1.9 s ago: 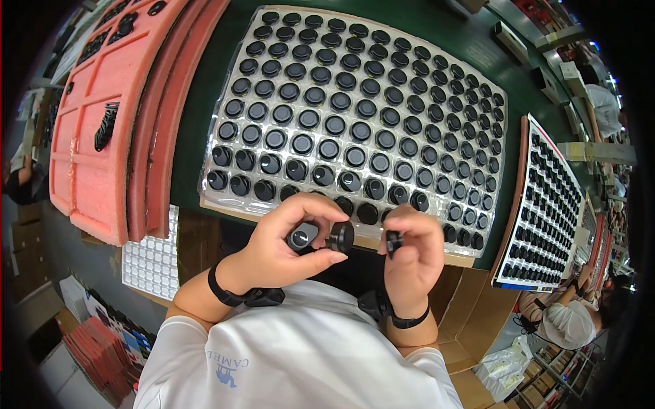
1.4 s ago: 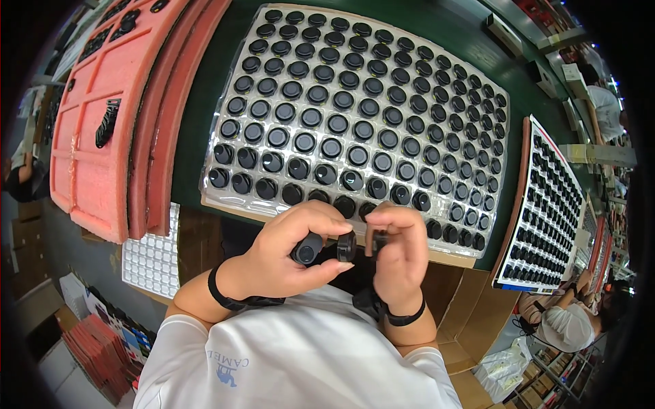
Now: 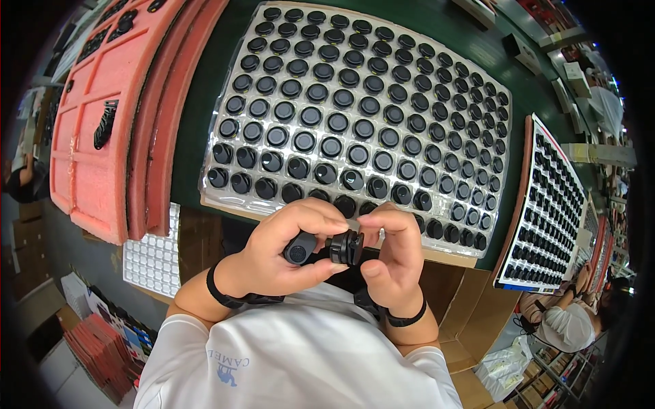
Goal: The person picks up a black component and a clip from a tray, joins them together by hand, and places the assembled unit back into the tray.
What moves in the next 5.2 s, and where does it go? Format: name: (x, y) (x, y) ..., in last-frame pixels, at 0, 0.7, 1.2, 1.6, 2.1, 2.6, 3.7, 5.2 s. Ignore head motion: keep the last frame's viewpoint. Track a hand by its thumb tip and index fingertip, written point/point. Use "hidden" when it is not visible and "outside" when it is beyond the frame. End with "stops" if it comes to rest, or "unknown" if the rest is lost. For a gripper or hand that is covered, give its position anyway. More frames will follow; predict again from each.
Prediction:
round black component: (342, 248) (421, 208) (443, 208) stops
round black component: (458, 213) (458, 213) (458, 213) (458, 213) hidden hidden (353, 234) (358, 252)
black oval clip: (354, 248) (425, 205) (447, 206) stops
black oval clip: (299, 248) (302, 233) (310, 232) (332, 248) (450, 211) (465, 217) (400, 232) (370, 251)
black oval clip: hidden hidden hidden hidden hidden hidden (310, 235) (312, 255)
left hand: (338, 268)/(342, 229) (328, 259)/(343, 214) (297, 232)/(338, 212) (323, 237)/(359, 198) (319, 239)/(348, 201) (333, 245)/(351, 214) (344, 253)/(354, 215) (347, 268)/(357, 234)
right hand: (351, 262)/(362, 222) (422, 223)/(432, 205) (447, 215)/(454, 202) (344, 260)/(351, 235) (436, 225)/(447, 208) (452, 226)/(465, 213) (421, 229)/(389, 207) (386, 244)/(383, 219)

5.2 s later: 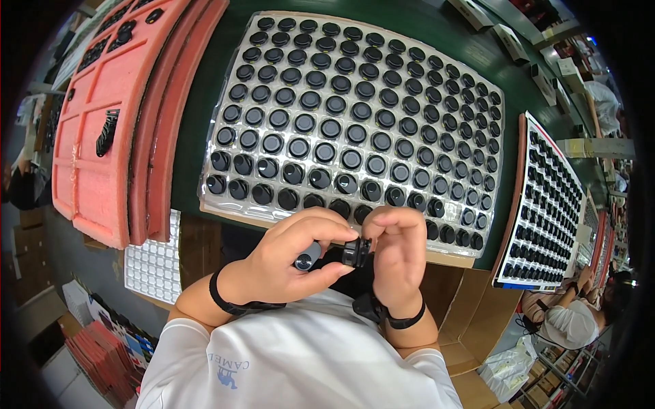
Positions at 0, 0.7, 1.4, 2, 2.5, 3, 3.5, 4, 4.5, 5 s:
round black component: (351, 253) (337, 239) (338, 240) (387, 223) (464, 217) (453, 213) stops
round black component: (468, 217) (468, 217) (468, 217) (468, 217) (468, 217) (468, 217) (468, 217) (473, 217) (372, 256) (357, 251)
black oval clip: (363, 252) (380, 237) (351, 242) (392, 222) (465, 215) (453, 212) stops
black oval clip: (307, 257) (291, 241) (293, 243) (306, 236) (318, 235) (311, 245) (395, 231) (477, 215) (382, 251) (375, 249)
left hand: (342, 269)/(350, 235) (330, 260)/(329, 221) (331, 257)/(335, 217) (328, 244)/(344, 211) (297, 219)/(342, 210) (286, 224)/(347, 205) (306, 241)/(349, 206) (309, 240)/(348, 221) (356, 271)/(369, 234) (344, 265)/(352, 231)
right hand: (378, 244)/(375, 220) (405, 230)/(375, 216) (343, 268)/(359, 222) (392, 236)/(399, 211) (462, 223)/(468, 211) (391, 243)/(397, 221) (383, 250)/(391, 228) (476, 223)/(482, 213) (374, 258)/(380, 237) (378, 247)/(370, 229)

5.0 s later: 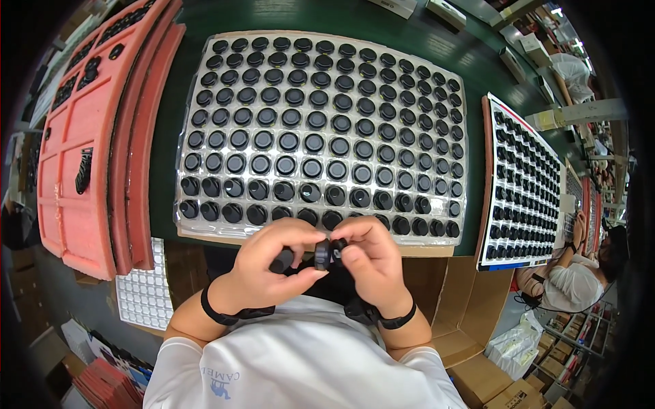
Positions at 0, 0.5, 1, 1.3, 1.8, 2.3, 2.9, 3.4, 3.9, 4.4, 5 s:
round black component: (321, 256) (316, 244) (320, 248) (319, 251) (319, 254) (315, 253) (409, 209) (442, 208) stops
black oval clip: (337, 252) (363, 238) (346, 245) (332, 249) (332, 250) (328, 250) (413, 207) (445, 206) stops
black oval clip: (281, 261) (280, 251) (280, 255) (279, 257) (279, 258) (276, 257) (282, 248) (290, 249) (294, 256) (324, 257) (458, 207)
left hand: (317, 271)/(318, 237) (316, 264)/(316, 225) (320, 273)/(317, 234) (318, 271)/(318, 232) (319, 275)/(317, 234) (316, 276)/(312, 234) (295, 257)/(314, 223) (283, 253)/(320, 222) (263, 254)/(324, 204) (280, 261)/(322, 201) (285, 252)/(326, 222)
right hand: (345, 250)/(336, 233) (383, 231)/(352, 219) (334, 248)/(335, 215) (338, 248)/(334, 223) (348, 250)/(342, 218) (327, 269)/(330, 231) (413, 222)/(422, 207) (448, 212)/(454, 206) (354, 255)/(360, 232) (333, 261)/(336, 238) (461, 213)/(465, 203)

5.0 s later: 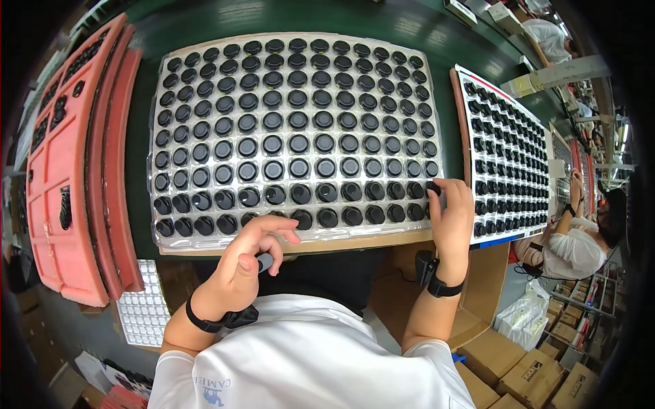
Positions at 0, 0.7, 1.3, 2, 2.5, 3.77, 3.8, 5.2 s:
round black component: (433, 189) (289, 257) (264, 246) (273, 260) (272, 262) (267, 265) (268, 265) (416, 200)
black oval clip: (435, 187) (297, 255) (298, 243) (290, 257) (288, 257) (271, 265) (273, 264) (416, 199)
black oval clip: (263, 263) (255, 266) (239, 259) (246, 269) (246, 270) hidden hidden (362, 217)
left hand: (244, 261)/(291, 223) (295, 278)/(290, 232) (273, 260)/(272, 223) (285, 279)/(280, 240) (286, 279)/(279, 241) (260, 255)/(286, 251) (263, 253)/(288, 251) (233, 245)/(285, 229)
right hand: (440, 192)/(443, 181) (309, 264)/(305, 242) (317, 239)/(304, 220) (297, 254)/(289, 227) (302, 258)/(294, 233) (290, 278)/(284, 245) (292, 277)/(286, 245) (365, 229)/(367, 211)

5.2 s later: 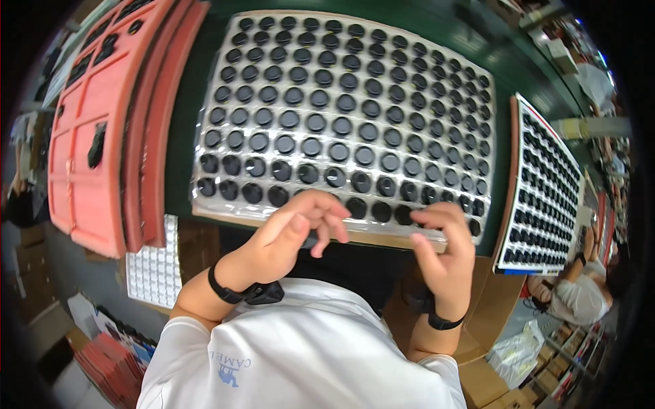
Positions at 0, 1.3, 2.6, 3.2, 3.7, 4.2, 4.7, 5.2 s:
round black component: (213, 138) (207, 141) (325, 175) (334, 138) (304, 272) (337, 358) (324, 336) (315, 236)
black oval clip: (418, 218) (220, 135) (342, 187) (331, 222) (321, 253) (343, 337) (377, 299) (376, 228)
black oval clip: hidden hidden (287, 197) (277, 233) (269, 264) (291, 332) (283, 289) (276, 240)
left hand: (298, 217)/(344, 212) (172, 212)/(203, 198) (325, 212)/(327, 170) (332, 199)/(330, 157) (309, 272)/(306, 240) (328, 336)/(335, 320) (312, 328)/(330, 280) (313, 248)/(316, 203)
right hand: (417, 230)/(424, 213) (226, 140)/(219, 126) (335, 183)/(341, 171) (347, 158)/(350, 136) (315, 243)/(313, 228) (345, 328)/(349, 324) (405, 279)/(370, 276) (404, 205)/(373, 197)

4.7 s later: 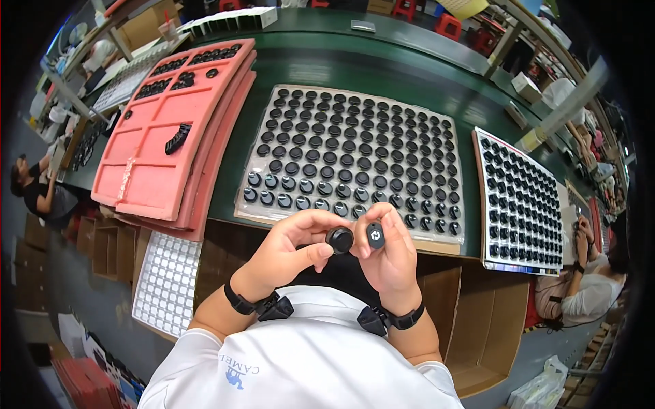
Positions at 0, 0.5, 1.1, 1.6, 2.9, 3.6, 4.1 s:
round black component: (340, 239) (333, 192) (327, 181) (326, 185) (320, 181) (257, 167) (258, 170)
black oval clip: (376, 236) (368, 188) (335, 174) (334, 178) (326, 180) (255, 166) (257, 169)
black oval clip: (309, 235) (306, 204) (304, 192) (302, 195) (297, 190) hidden hidden
left hand: (331, 247)/(342, 223) (330, 206)/(332, 187) (328, 204)/(327, 175) (324, 208)/(324, 180) (323, 195)/(325, 179) (254, 164)/(250, 162) (255, 166)/(249, 162)
right hand: (391, 215)/(368, 217) (383, 177)/(366, 179) (336, 183)/(337, 168) (338, 186)/(336, 174) (327, 205)/(330, 179) (331, 209)/(328, 188) (332, 209)/(328, 191)

